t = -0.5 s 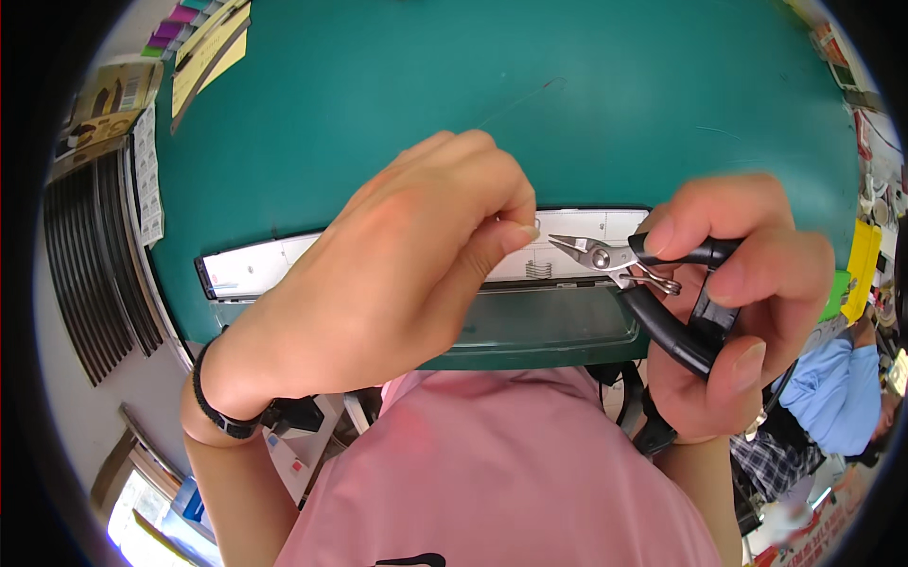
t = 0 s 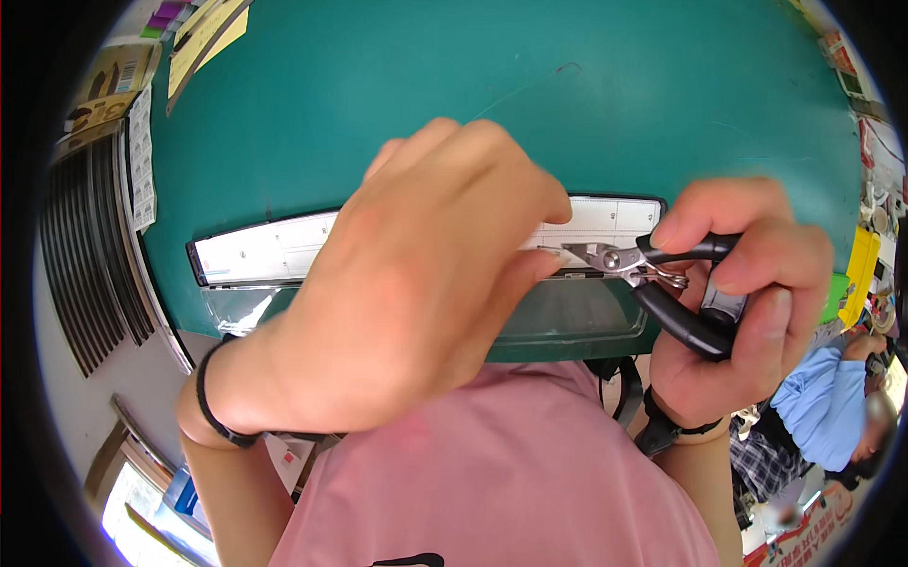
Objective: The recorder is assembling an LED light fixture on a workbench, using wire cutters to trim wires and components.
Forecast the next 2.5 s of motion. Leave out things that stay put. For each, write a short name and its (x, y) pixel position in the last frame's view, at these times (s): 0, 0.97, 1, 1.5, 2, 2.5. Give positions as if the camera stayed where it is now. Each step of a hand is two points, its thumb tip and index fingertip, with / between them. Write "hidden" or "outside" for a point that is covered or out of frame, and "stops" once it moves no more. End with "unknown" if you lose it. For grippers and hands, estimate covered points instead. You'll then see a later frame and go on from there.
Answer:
black-handled cutting pliers: (655, 276) (630, 271) (630, 271) (613, 282) (608, 288) (654, 315)
left hand: (502, 264)/(540, 224) (478, 288)/(529, 238) (478, 288)/(528, 237) (478, 286)/(527, 235) (466, 286)/(509, 232) (452, 279)/(504, 227)
right hand: (778, 334)/(729, 274) (722, 273)/(672, 239) (722, 271)/(672, 239) (675, 290)/(641, 265) (666, 311)/(632, 277) (729, 413)/(714, 308)

